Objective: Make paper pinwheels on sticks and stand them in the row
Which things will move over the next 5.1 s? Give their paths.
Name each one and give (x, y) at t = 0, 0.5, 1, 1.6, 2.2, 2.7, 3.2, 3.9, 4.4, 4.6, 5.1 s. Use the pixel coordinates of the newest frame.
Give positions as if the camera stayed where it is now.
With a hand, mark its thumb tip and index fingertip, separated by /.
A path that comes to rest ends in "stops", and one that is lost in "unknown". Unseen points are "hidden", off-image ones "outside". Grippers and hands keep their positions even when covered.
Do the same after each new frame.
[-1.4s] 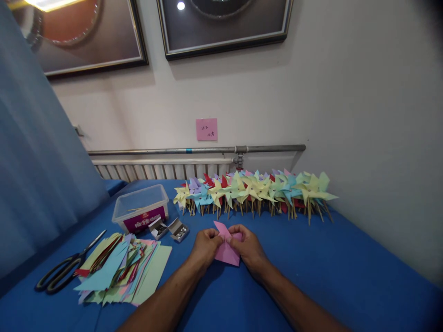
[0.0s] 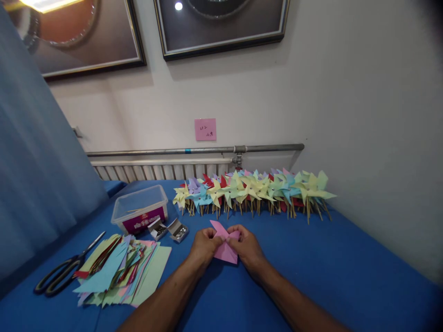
pink paper pinwheel: (226, 243) (226, 243) (226, 243) (216, 236) (220, 238) (221, 238) stops
left hand: (227, 236)/(217, 240) (231, 238)/(218, 239) (228, 237)/(218, 240) (216, 232)/(211, 231) (222, 235)/(215, 237) (223, 236)/(215, 238) (225, 235)/(215, 238) (223, 234)/(216, 237) (227, 232)/(219, 238) (228, 233)/(219, 238) (225, 231)/(215, 238)
right hand: (227, 238)/(227, 232) (227, 237)/(228, 232) (228, 237)/(228, 231) (228, 235)/(224, 219) (224, 236)/(225, 241) (225, 234)/(229, 241) (225, 236)/(230, 240) (223, 232)/(228, 219) (223, 231)/(222, 234) stops

